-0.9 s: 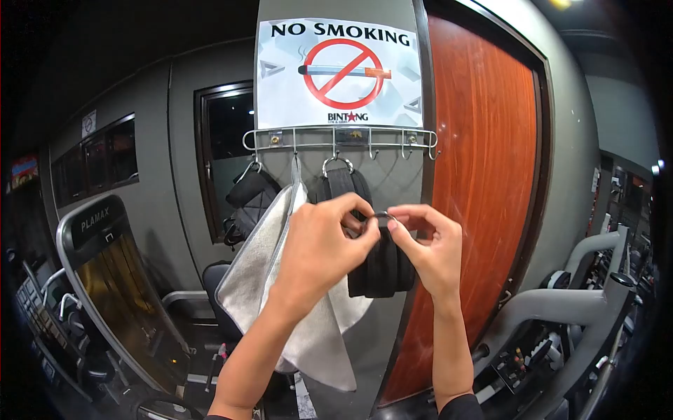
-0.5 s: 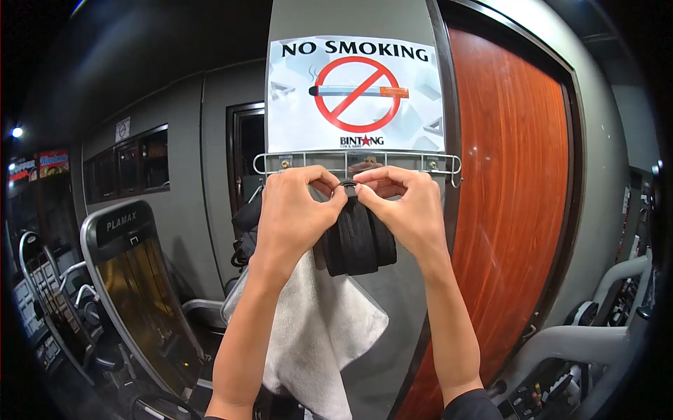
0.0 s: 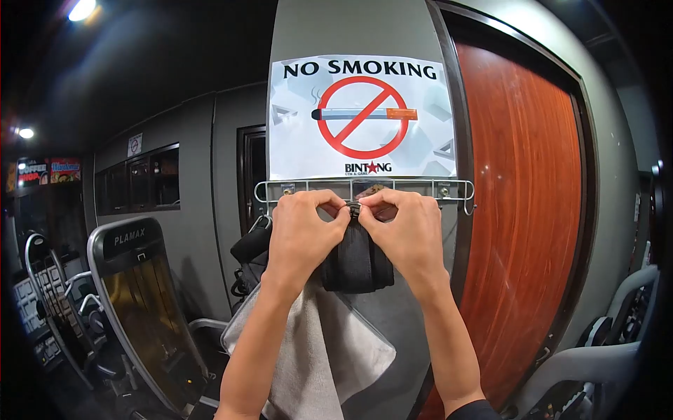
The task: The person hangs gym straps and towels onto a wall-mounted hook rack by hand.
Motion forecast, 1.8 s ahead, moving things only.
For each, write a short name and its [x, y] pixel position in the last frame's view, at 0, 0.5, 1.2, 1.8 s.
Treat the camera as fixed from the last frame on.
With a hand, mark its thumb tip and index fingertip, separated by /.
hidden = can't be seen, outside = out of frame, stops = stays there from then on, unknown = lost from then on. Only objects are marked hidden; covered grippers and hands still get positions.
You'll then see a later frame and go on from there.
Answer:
left hand: [345, 211]/[341, 206] [345, 219]/[341, 215] [318, 271]/[319, 251] [193, 407]/[192, 394]
right hand: [363, 209]/[367, 203] [367, 220]/[368, 215] [345, 298]/[348, 265] outside/[201, 410]

